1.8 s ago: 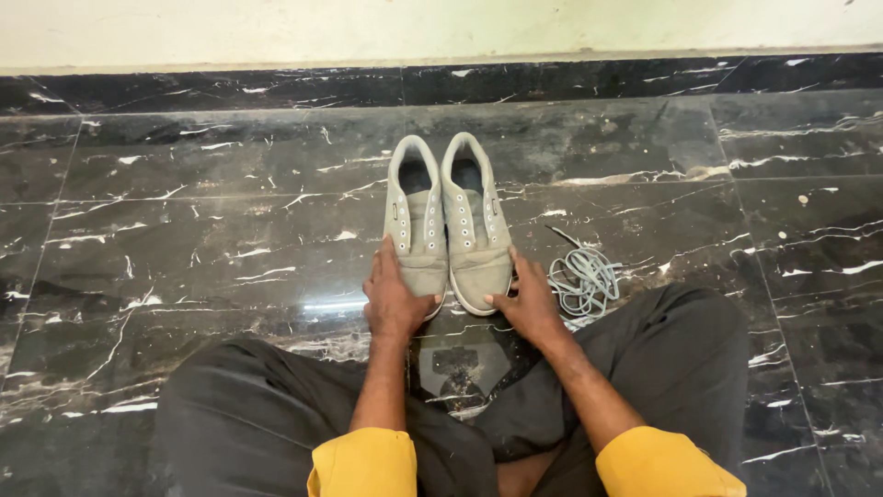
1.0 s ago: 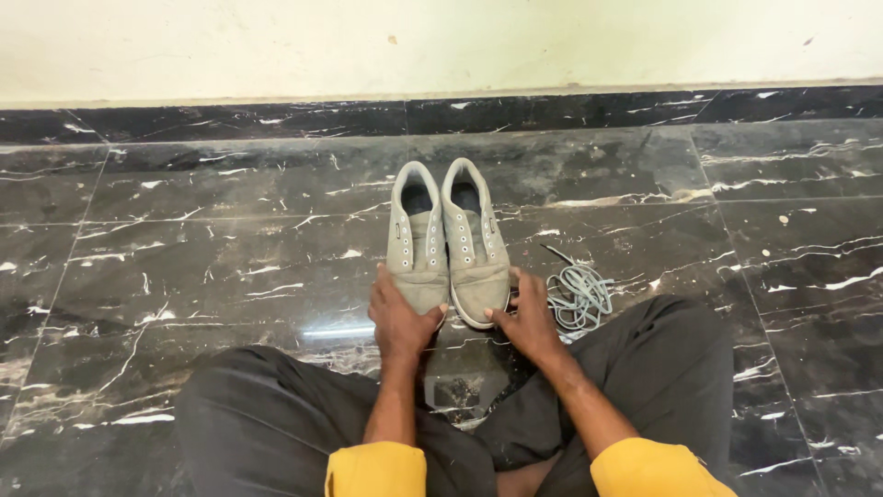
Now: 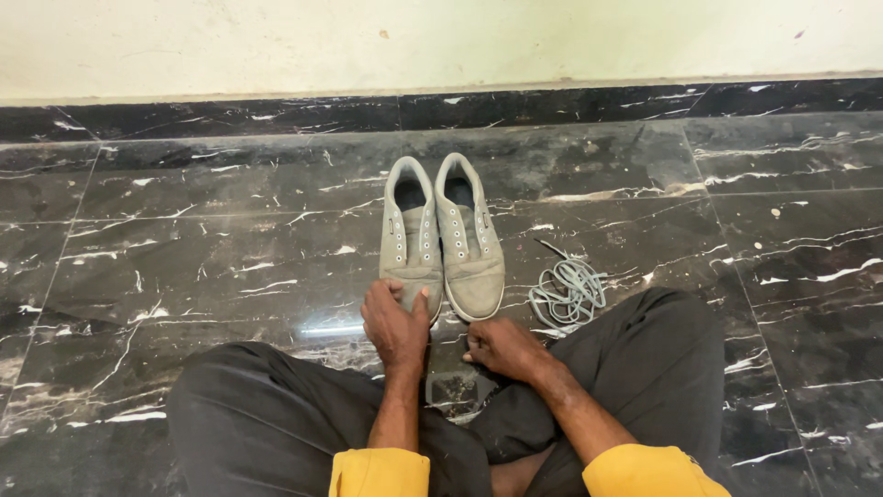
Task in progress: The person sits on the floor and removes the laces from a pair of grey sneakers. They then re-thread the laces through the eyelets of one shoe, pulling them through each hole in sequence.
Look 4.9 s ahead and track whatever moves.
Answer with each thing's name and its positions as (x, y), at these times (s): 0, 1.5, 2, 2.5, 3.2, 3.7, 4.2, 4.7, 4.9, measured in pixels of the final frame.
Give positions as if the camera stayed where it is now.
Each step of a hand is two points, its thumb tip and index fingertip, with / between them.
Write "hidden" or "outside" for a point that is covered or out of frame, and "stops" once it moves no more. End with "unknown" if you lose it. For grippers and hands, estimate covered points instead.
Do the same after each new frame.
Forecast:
grey sneaker: (411, 240) (411, 240) (411, 240) (411, 240) (411, 240) (411, 240) (324, 203) (297, 183) (300, 180)
left hand: (425, 293)/(396, 286) (425, 294)/(408, 288) (423, 292)/(408, 285) (426, 290)/(415, 288) (430, 256)/(408, 225) (437, 239)/(411, 239) (325, 198)/(317, 207) (295, 182)/(292, 180) (293, 179)/(277, 159)
right hand: (465, 357)/(478, 346) (516, 305)/(526, 283) (520, 315)/(519, 307) (517, 316)/(518, 308) (496, 311)/(483, 291) (498, 320)/(481, 300) (502, 325)/(484, 304) (508, 331)/(492, 308) (508, 328)/(492, 305)

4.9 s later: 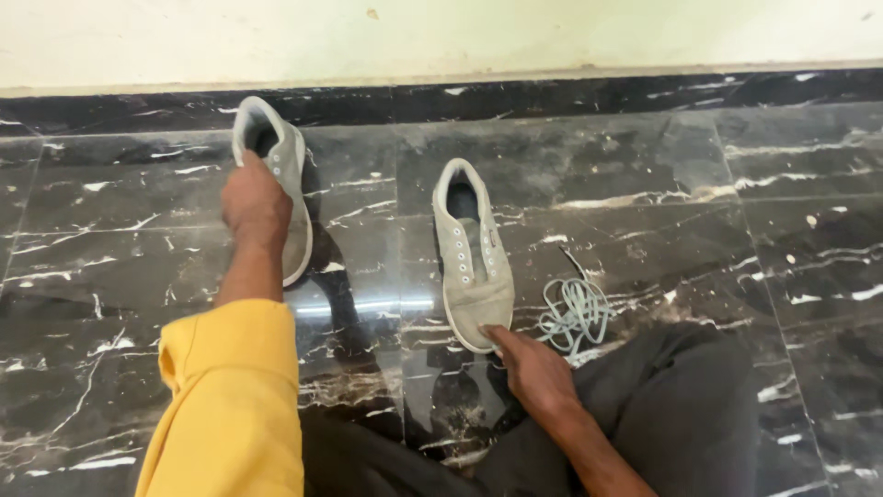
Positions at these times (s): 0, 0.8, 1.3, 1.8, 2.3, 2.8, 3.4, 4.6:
grey sneaker: (275, 189) (261, 202) stops
grey sneaker: (473, 255) (444, 308) (437, 336) stops
tangled pale grey shoelace: (575, 311) (538, 319) (531, 350) (560, 337) (621, 307) stops
pale grey shoelace: hidden hidden (511, 326) (500, 282) (466, 344) (466, 318) (466, 343) (483, 337)
left hand: (268, 186)/(248, 163) (449, 323)/(451, 319) (498, 344)/(495, 350) (362, 339)/(353, 336) (444, 352)/(441, 347) (360, 333)/(356, 334) (432, 354)/(425, 351) (434, 344)/(431, 326)
right hand: (505, 353)/(487, 327) (541, 307)/(530, 288) (548, 315)/(536, 297) (646, 230)/(638, 220) (467, 372)/(457, 327) (566, 290)/(573, 289) (500, 343)/(492, 342) (472, 345)/(474, 340)

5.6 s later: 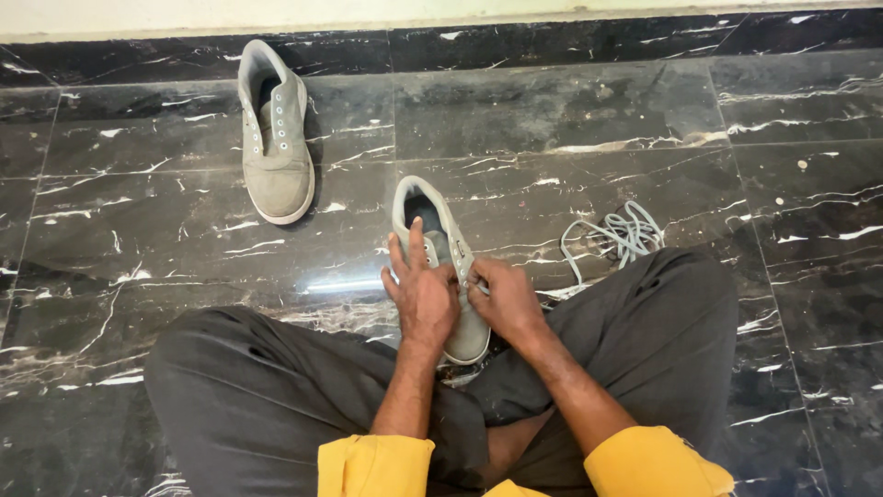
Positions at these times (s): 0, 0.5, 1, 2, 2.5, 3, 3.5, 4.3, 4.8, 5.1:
pale grey shoelace: (476, 284) (472, 289) (461, 283) (460, 269) (463, 281) (446, 256) (429, 253) stops
left hand: (454, 283)/(456, 278) (454, 288)/(455, 282) (450, 280)/(458, 266) (434, 260)/(429, 251) (423, 276)/(416, 270) (433, 264)/(428, 235) (437, 261)/(423, 235) (429, 269)/(420, 237) (430, 266)/(422, 235) (432, 258)/(415, 233)
right hand: (471, 287)/(476, 277) (461, 300)/(461, 247) (460, 300)/(456, 255) (468, 264)/(468, 256) (467, 282)/(465, 269) (451, 254)/(453, 243) (441, 250)/(436, 238) (438, 254)/(435, 241) stops

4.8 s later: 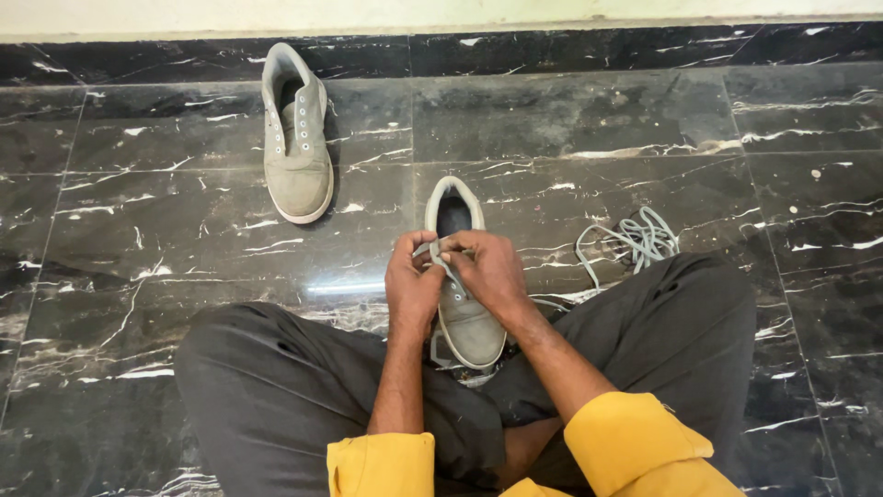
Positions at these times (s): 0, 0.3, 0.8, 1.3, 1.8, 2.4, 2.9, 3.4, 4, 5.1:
grey sneaker: (464, 273) (463, 274) (461, 275) (458, 273) (453, 259) stops
pale grey shoelace: (441, 257) (439, 253) (435, 254) (395, 231) (427, 246) (458, 264) (465, 260) (491, 259) (470, 250) (477, 257)
left hand: (440, 266)/(433, 235) (442, 258)/(425, 233) (430, 253)/(429, 259) (295, 212)/(302, 212) (385, 219)/(354, 199) (428, 237)/(431, 251) (412, 221)/(413, 224) (456, 232)/(459, 259) (423, 244)/(418, 245) (459, 270)/(463, 255)
right hand: (446, 254)/(444, 243) (448, 249)/(439, 239) (452, 249)/(445, 226) (450, 279)/(460, 239) (497, 274)/(504, 255) (503, 298)/(507, 290) (487, 300)/(498, 296) (528, 243)/(544, 270) (525, 239)/(547, 260) (508, 250)/(494, 244)

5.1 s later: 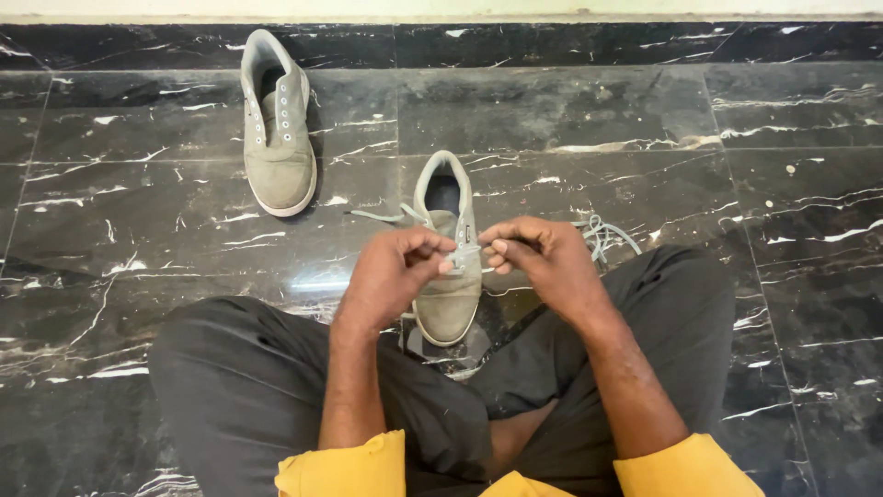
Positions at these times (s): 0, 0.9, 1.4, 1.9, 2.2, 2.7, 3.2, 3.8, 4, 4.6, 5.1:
pale grey shoelace: (468, 250) (452, 282) (469, 264) (472, 247) (469, 240) (456, 244) (457, 246) (415, 283) (430, 318) (426, 283) (438, 280)
left hand: (449, 262)/(453, 248) (442, 255)/(439, 248) (472, 266)/(474, 255) (459, 255)/(461, 254) (457, 250)/(455, 249) (416, 248)/(405, 256) (452, 247)/(458, 239) (367, 230)/(368, 223) (392, 249)/(397, 248) (417, 266)/(414, 266) (431, 276)/(432, 277)
right hand: (499, 243)/(485, 236) (505, 309)/(496, 288) (482, 268)/(485, 263) (491, 247)/(487, 242) (490, 243)/(492, 234) (510, 245)/(505, 234) (468, 241)/(462, 231) (446, 318)/(439, 299) (473, 356)/(482, 348) (445, 269)/(434, 239) (461, 274)/(449, 248)

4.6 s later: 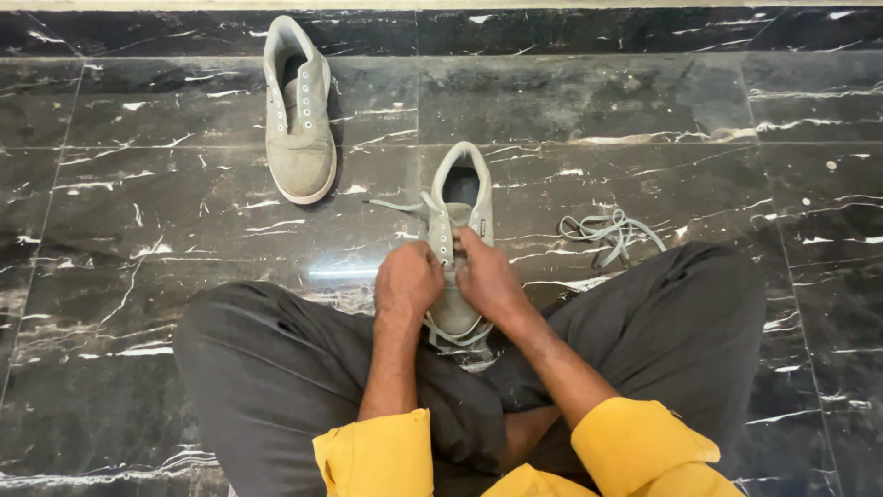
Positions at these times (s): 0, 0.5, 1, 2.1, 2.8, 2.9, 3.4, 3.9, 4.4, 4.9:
grey sneaker: (459, 242) (469, 245) (471, 247) (471, 248) (468, 254) (466, 254) (474, 251) (480, 250) stops
pale grey shoelace: (441, 276) (454, 273) (458, 276) (458, 273) (456, 265) (455, 264) (450, 232) (487, 282) (503, 253) (498, 260)
left hand: (432, 258)/(430, 259) (447, 270)/(448, 270) (451, 268)/(451, 268) (462, 270)/(447, 260) (462, 280)/(449, 266) (461, 281)/(448, 267) (470, 265)/(476, 236) (472, 262)/(481, 246) (508, 255)/(505, 247) (485, 245)/(489, 238)
right hand: (461, 263)/(450, 232) (477, 268)/(465, 241) (475, 268)/(469, 241) (470, 271)/(465, 239) (467, 278)/(465, 228) (468, 277)/(466, 228) (474, 271)/(482, 226) (513, 251)/(517, 211) (517, 245)/(540, 203) (502, 263)/(516, 241)

